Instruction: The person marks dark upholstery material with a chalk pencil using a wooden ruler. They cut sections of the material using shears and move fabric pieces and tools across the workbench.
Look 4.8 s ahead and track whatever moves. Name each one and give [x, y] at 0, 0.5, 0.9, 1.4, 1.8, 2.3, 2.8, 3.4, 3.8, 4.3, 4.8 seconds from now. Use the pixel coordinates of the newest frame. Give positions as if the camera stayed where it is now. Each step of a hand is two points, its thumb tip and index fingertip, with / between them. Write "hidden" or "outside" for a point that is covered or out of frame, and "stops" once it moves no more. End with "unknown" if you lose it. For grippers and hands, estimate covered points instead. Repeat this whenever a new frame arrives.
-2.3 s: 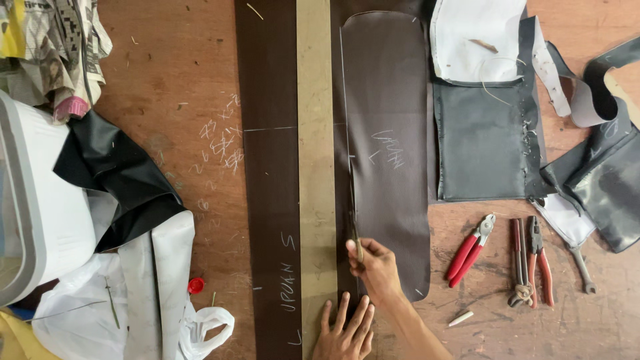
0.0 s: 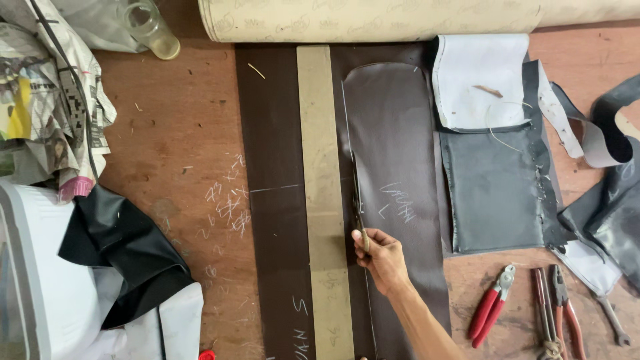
metal shears: [360, 214] [356, 188] [353, 170] [351, 169] [350, 156] [347, 138] [344, 122] [342, 108] [341, 105] [344, 111] [462, 271]
right hand: [356, 231]/[356, 235] [352, 210]/[352, 217] [348, 191]/[349, 199] [347, 189]/[348, 196] [346, 175]/[347, 182] [344, 158]/[346, 166] [340, 141]/[341, 149] [338, 127]/[340, 137] [338, 122]/[341, 133] [342, 131]/[341, 142] [459, 295]/[454, 294]

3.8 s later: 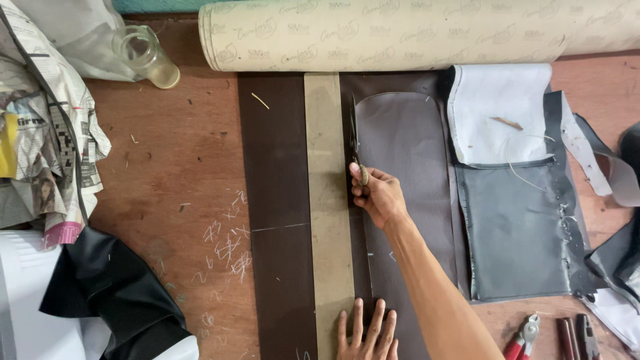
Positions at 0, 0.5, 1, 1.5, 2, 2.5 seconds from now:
metal shears: [357, 153] [360, 160] [497, 342] outside outside outside
rounded brown vinyl panel: [417, 228] [417, 228] [417, 228] [416, 272] [484, 309] outside
left hand: [392, 340]/[392, 312] [392, 340]/[390, 313] [396, 343]/[390, 309] outside outside outside
right hand: [353, 164]/[355, 175] [357, 174]/[356, 184] [490, 359]/[484, 356] outside outside outside

